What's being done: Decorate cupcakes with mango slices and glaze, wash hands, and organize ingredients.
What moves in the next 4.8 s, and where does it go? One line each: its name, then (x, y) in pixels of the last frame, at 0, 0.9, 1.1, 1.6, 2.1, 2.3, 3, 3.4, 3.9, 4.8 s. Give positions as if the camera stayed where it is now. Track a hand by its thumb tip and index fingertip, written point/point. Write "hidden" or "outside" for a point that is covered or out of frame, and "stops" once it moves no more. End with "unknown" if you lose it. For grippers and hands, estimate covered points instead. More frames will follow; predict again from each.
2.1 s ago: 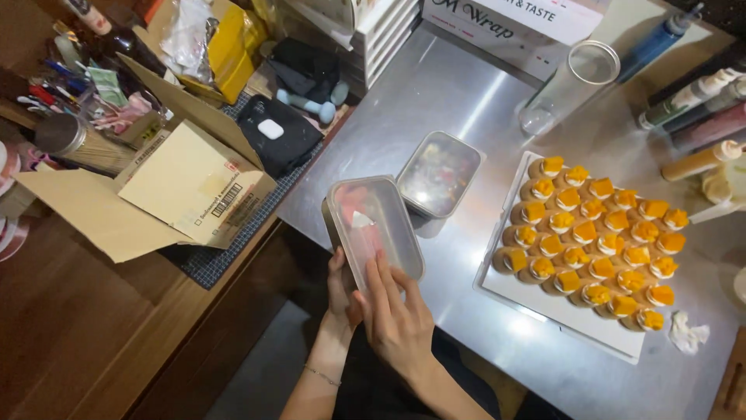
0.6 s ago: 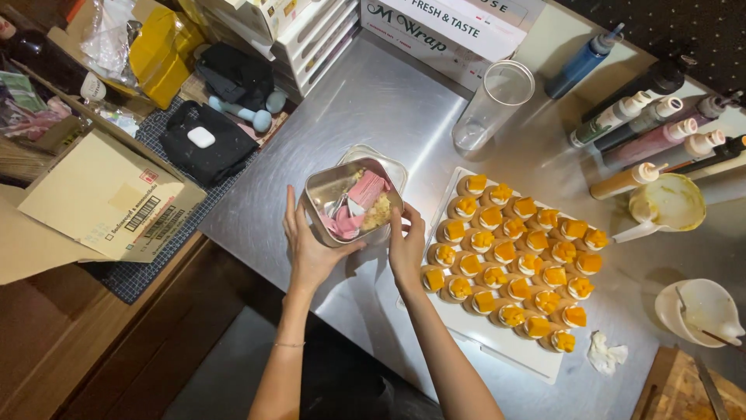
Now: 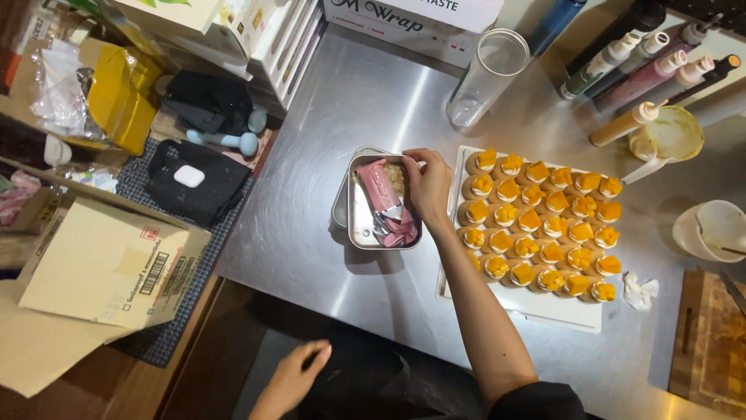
rectangular metal container: (384, 203) (374, 178) (373, 183) (399, 194) stops
pink foil packet: (384, 203) (375, 181) (377, 185) (394, 190) (391, 185) (391, 186) (403, 197) stops
left hand: (328, 349)/(326, 336) (338, 180)/(335, 171) (340, 187)/(337, 178) (359, 197)/(345, 184) (413, 215)/(393, 191) (413, 214)/(391, 189) (353, 297)/(348, 275) (366, 302)/(354, 285) (355, 300)/(346, 287) (338, 285)/(329, 274)
right hand: (409, 158)/(411, 153) (404, 207)/(410, 200) (414, 212)/(412, 199) (421, 176)/(422, 171) (414, 176)/(413, 170) (414, 174)/(410, 168) (527, 149)/(529, 141) (520, 149)/(519, 144) (520, 144)/(522, 139) (522, 142)/(515, 131)

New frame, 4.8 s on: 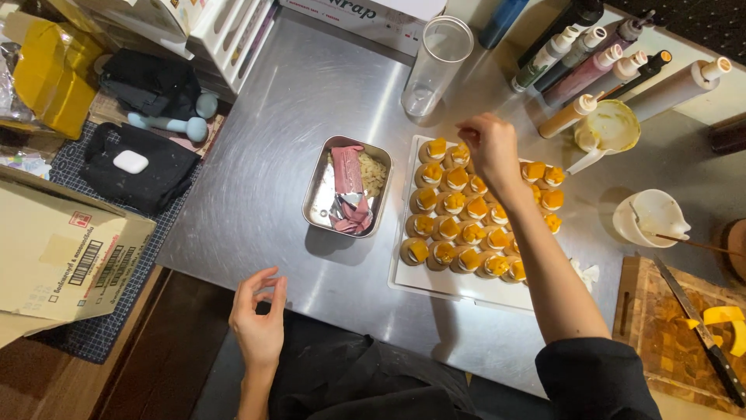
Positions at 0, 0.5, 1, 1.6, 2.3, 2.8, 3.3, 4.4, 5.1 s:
left hand: (282, 280)/(273, 270) (268, 265)/(266, 254) (272, 267)/(268, 257) (279, 278)/(273, 269) (279, 273)/(270, 263) (280, 267)/(278, 257) (272, 267)/(270, 257) (290, 274)/(288, 266) (287, 272)/(285, 264)
right hand: (461, 139)/(454, 129) (370, 188)/(371, 185) (425, 165)/(426, 159) (442, 167)/(436, 167) (443, 169)/(441, 164) (367, 184)/(368, 182) (415, 175)/(415, 168) (495, 179)/(494, 171) (436, 176)/(435, 168)

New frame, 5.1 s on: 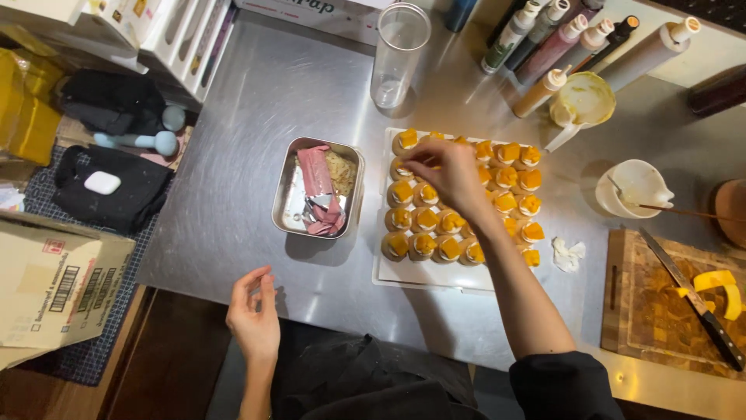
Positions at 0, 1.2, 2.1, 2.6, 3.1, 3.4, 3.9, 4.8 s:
left hand: (265, 278)/(264, 270) (257, 281)/(252, 273) (256, 282)/(253, 273) (250, 274)/(247, 267) (280, 223)/(274, 204) (286, 225)/(280, 207) (239, 268)/(228, 257) (280, 310)/(266, 305)
right hand: (405, 166)/(404, 158) (493, 142)/(491, 136) (489, 137)/(485, 133) (488, 131)/(494, 128) (337, 177)/(336, 177) (345, 181)/(345, 178) (551, 148)/(555, 142) (535, 135)/(534, 132)

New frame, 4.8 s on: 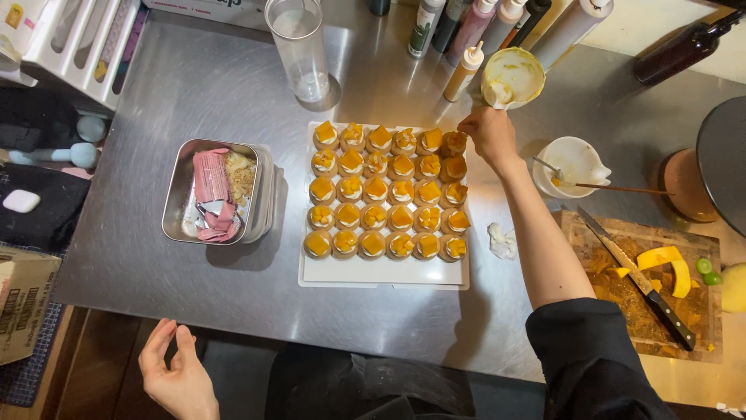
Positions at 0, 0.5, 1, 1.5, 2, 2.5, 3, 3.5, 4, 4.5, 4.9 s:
left hand: (185, 331)/(171, 326) (175, 309)/(172, 305) (145, 309)/(144, 305) (144, 303)/(142, 300) (168, 309)/(167, 306) (159, 314)/(158, 311) (237, 210)/(190, 201) (224, 204)/(185, 191) (163, 264)/(140, 256) (163, 303)/(154, 298) (156, 301)/(149, 296)
right hand: (463, 128)/(463, 125) (301, 176)/(299, 169) (265, 186)/(262, 184) (349, 163)/(350, 156) (446, 168)/(441, 161) (456, 163)/(449, 154) (268, 183)/(262, 170) (254, 180)/(255, 179) (373, 190)/(374, 184) (374, 188)/(367, 181) (370, 175)/(366, 167)

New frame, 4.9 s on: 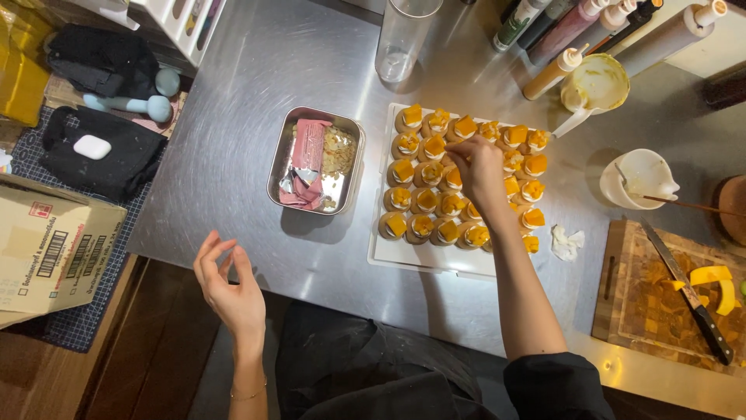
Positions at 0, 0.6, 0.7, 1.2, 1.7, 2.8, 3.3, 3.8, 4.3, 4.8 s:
left hand: (238, 248)/(231, 243) (231, 229)/(225, 221) (229, 227)/(222, 220) (242, 235)/(234, 228) (261, 259)/(253, 253) (230, 244)/(220, 235) (248, 237)/(240, 229) (261, 252)/(252, 247) stops
right hand: (450, 152)/(447, 144) (337, 157)/(343, 156) (339, 155)/(343, 154) (496, 172)/(498, 167) (494, 175)/(492, 168) (346, 162)/(346, 159) (373, 165)/(372, 156) (541, 187)/(542, 180) (543, 182)/(544, 174) (546, 186)/(547, 183)

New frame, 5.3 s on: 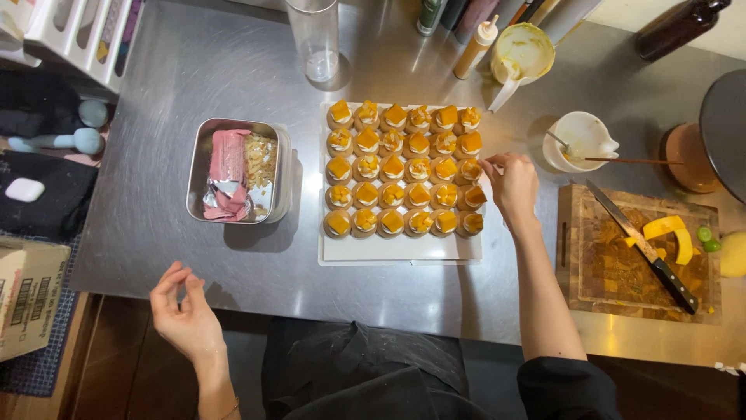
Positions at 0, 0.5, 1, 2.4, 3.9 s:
left hand: (193, 278)/(183, 274) (181, 280)/(175, 275) (163, 275)/(157, 271) (182, 276)/(174, 271) (200, 277)/(193, 272)
right hand: (482, 163)/(487, 160) (268, 178)/(265, 173) (274, 177)/(273, 172) (350, 193)/(356, 189) (409, 198)/(409, 191)

